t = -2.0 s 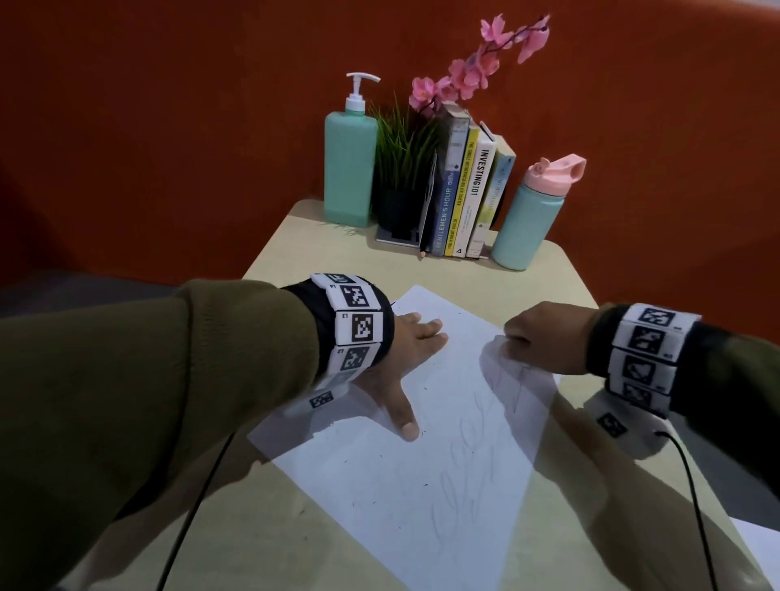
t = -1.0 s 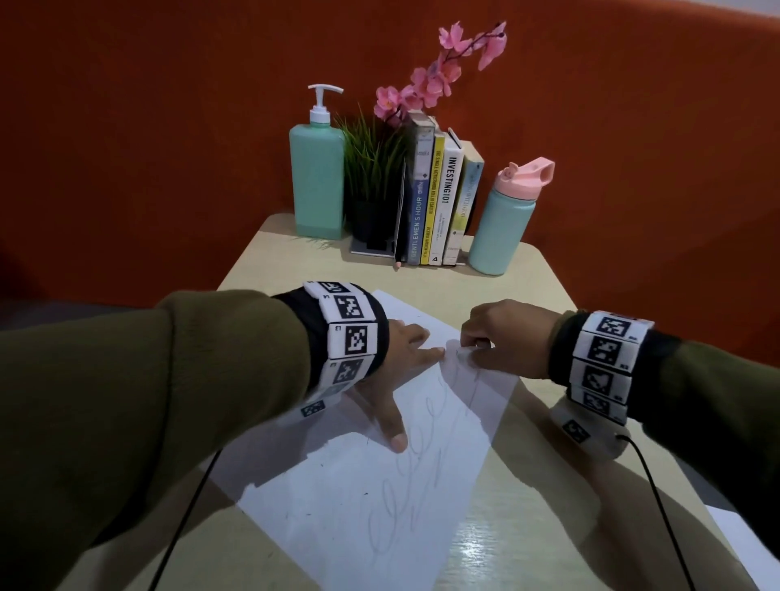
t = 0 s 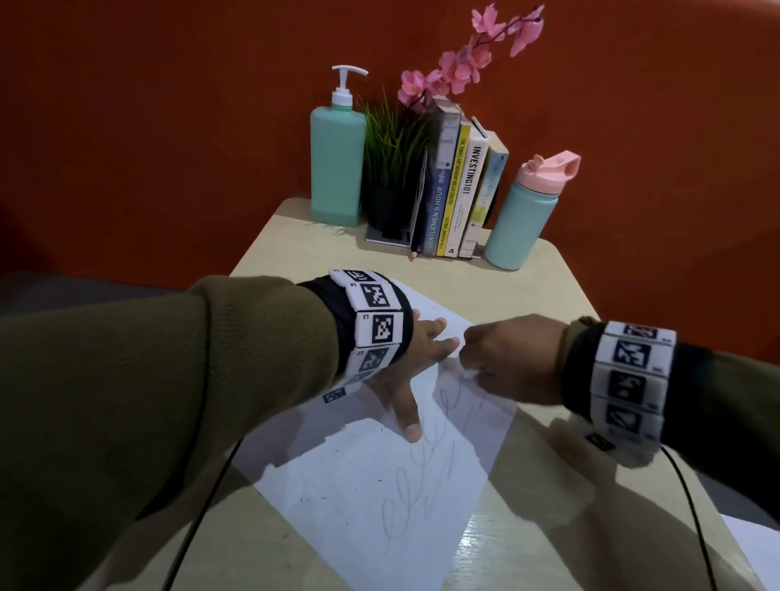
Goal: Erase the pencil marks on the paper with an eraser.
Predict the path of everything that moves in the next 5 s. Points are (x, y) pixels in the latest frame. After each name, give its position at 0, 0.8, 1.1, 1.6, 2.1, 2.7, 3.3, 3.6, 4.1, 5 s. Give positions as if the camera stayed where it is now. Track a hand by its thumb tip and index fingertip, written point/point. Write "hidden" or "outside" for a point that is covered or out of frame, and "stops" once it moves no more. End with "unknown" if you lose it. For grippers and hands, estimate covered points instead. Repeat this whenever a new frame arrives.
white sheet of paper: (385, 429) (387, 430) (389, 430) (389, 430) (390, 432) (390, 431) (389, 428) (390, 433) (400, 406) (386, 401)
small white eraser: hidden hidden (489, 348) (476, 361) (461, 383) (464, 353) (485, 361) (494, 379) stops
left hand: (417, 431)/(458, 332) (416, 432)/(456, 331) (418, 428)/(458, 330) (419, 430)/(457, 330) (417, 433)/(456, 331) (416, 431)/(460, 332) (420, 429)/(455, 327) (450, 492)/(490, 375) (423, 544)/(471, 433) outside/(410, 453)
right hand: (479, 370)/(472, 370) (478, 385)/(484, 387) (496, 345)/(478, 330) (480, 362)/(481, 362) (465, 383)/(463, 375) (468, 356)/(475, 353) (489, 358)/(501, 365) (496, 379)/(511, 382) (495, 378)/(509, 381) (490, 382)/(507, 382)

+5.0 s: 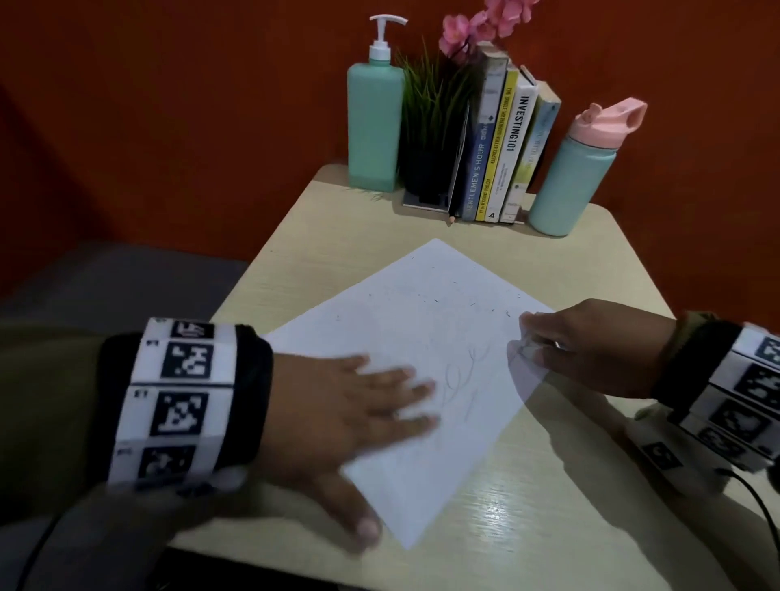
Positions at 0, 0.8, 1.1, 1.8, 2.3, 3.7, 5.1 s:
white sheet of paper: (417, 359) (418, 363) (426, 372) (426, 374) (419, 376) stops
small white eraser: (530, 349) (529, 349) (504, 316) (455, 318) (427, 365) (487, 365) (485, 332)
left hand: (374, 528)/(440, 410) (355, 452)/(383, 340) (385, 390)/(429, 294) (386, 389)/(434, 295) (385, 390)/(431, 296) (421, 396)/(478, 306) (422, 395)/(481, 304)
right hand: (527, 347)/(546, 348) (529, 352)/(529, 341) (499, 317)/(517, 320) (457, 316)/(466, 321) (428, 363)/(442, 364) (501, 369)/(500, 371) (485, 335)/(486, 331)

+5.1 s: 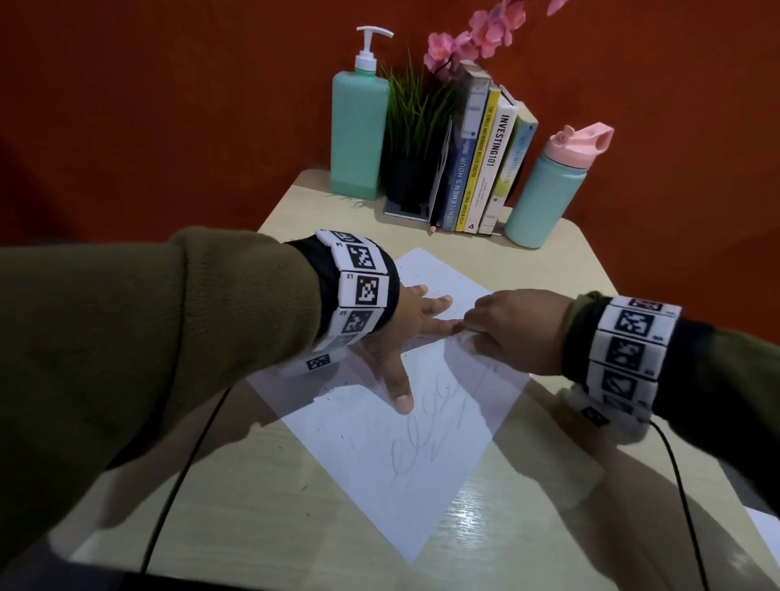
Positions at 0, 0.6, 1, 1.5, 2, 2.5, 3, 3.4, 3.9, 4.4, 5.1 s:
white sheet of paper: (402, 383) (403, 384) (396, 383) (393, 382) (392, 381) (392, 382) (392, 383) (392, 381) (392, 380) (397, 362) (395, 362)
small white eraser: (468, 340) (447, 408) (466, 334) (470, 341) (448, 403) (456, 347) (427, 398) (426, 396) (464, 345) (463, 355) (447, 428)
left hand: (408, 403)/(464, 313) (409, 407)/(461, 312) (425, 409)/(441, 301) (412, 418)/(451, 307) (412, 417)/(450, 307) (412, 418)/(450, 307) (412, 417)/(449, 307) (412, 418)/(449, 307) (411, 416)/(450, 306) (418, 400)/(460, 311) (400, 422)/(458, 324)
right hand: (468, 343)/(468, 339) (445, 409)/(451, 405) (473, 340)/(482, 338) (470, 349)/(484, 348) (453, 410)/(454, 403) (455, 354)/(472, 349) (436, 401)/(433, 392) (432, 406)/(424, 401) (465, 359)/(476, 353) (462, 362)/(473, 357) (460, 426)/(458, 427)

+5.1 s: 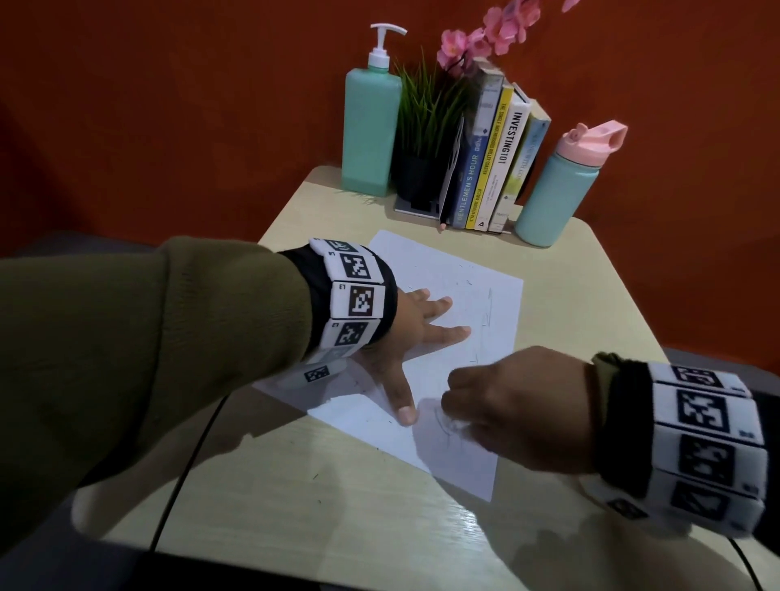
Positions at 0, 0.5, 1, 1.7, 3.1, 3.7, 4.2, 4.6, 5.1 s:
white sheet of paper: (405, 356) (403, 353) (405, 355) (408, 356) (408, 356) (393, 377) stops
small white eraser: (456, 422) (480, 385) (454, 441) (444, 431) (463, 376) (498, 375) (480, 376) (477, 361) (465, 373)
left hand: (409, 415)/(468, 320) (407, 415)/(466, 319) (408, 416)/(466, 321) (409, 413)/(467, 319) (407, 415)/(466, 319) (394, 438)/(463, 331) (397, 434)/(468, 336) (395, 438)/(468, 336) (397, 435)/(461, 325)
right hand: (469, 419)/(467, 421) (473, 392)/(474, 394) (457, 435)/(452, 434) (449, 434)/(442, 429) (466, 387)/(459, 378) (495, 374)/(488, 377) (475, 381)/(480, 380) (479, 369)/(481, 365) (464, 379)/(486, 377)

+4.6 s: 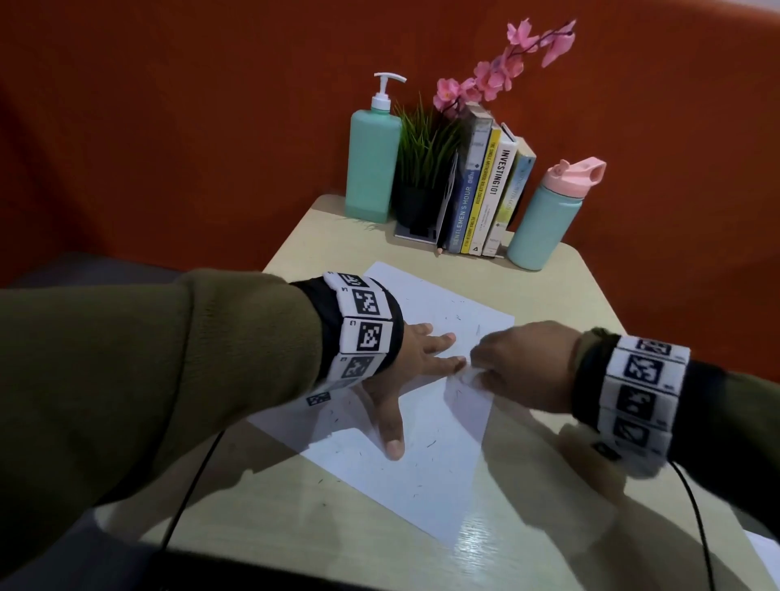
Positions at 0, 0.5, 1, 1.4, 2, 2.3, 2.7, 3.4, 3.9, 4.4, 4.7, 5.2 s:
white sheet of paper: (396, 392) (396, 393) (396, 392) (369, 415) (370, 418) (372, 422) (372, 419) (372, 421) (371, 419) (417, 440) (423, 427) (424, 409)
small white eraser: (472, 375) (460, 387) (447, 444) (503, 334) (481, 335) (476, 356) (480, 352) (475, 365) (501, 380) (600, 400) (598, 403) hidden
left hand: (395, 447)/(463, 353) (396, 445)/(457, 342) (397, 445)/(458, 344) (415, 437)/(455, 343) (431, 407)/(464, 319) (432, 408)/(466, 320) (430, 406)/(464, 317) (429, 407)/(464, 317) (426, 413)/(481, 332) (496, 469)/(568, 454) (382, 415)/(393, 309) (366, 394)/(345, 323)
right hand: (473, 383)/(475, 380) (460, 392)/(480, 391) (451, 444)/(454, 441) (505, 338)/(504, 338) (482, 336)/(481, 338) (477, 353)/(476, 355) (481, 356)/(485, 362) (487, 366)/(490, 370) (502, 386)/(516, 391) (593, 383)/(605, 401) (572, 365)/(578, 346) (514, 413)/(522, 346)

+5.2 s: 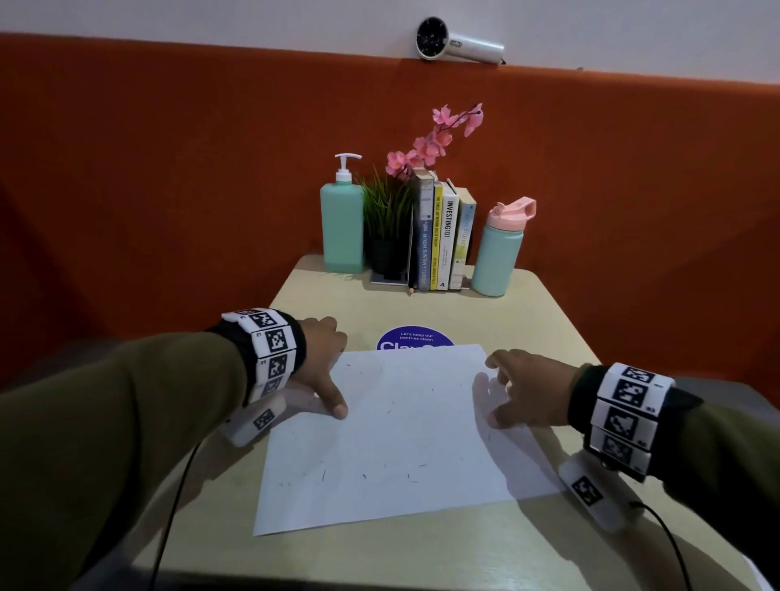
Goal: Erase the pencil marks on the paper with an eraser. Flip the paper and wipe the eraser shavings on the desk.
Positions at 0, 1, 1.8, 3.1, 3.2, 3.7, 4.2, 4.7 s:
white sheet of paper: (408, 429) (413, 428) (439, 352) (449, 324) (445, 316) (436, 346) (433, 333) (430, 339)
left hand: (353, 421)/(331, 363) (352, 409)/(359, 351) (351, 306)/(300, 273) (323, 343)/(345, 328) (324, 337)/(343, 326) (359, 331)/(363, 304) (369, 336)/(365, 306) (371, 340)/(362, 304)
right hand: (486, 421)/(487, 363) (487, 428)/(493, 395) (531, 324)/(523, 287) (543, 364)/(530, 348) (541, 356)/(531, 335) (515, 338)/(523, 317) (522, 343)/(521, 329) (405, 435)/(409, 398)

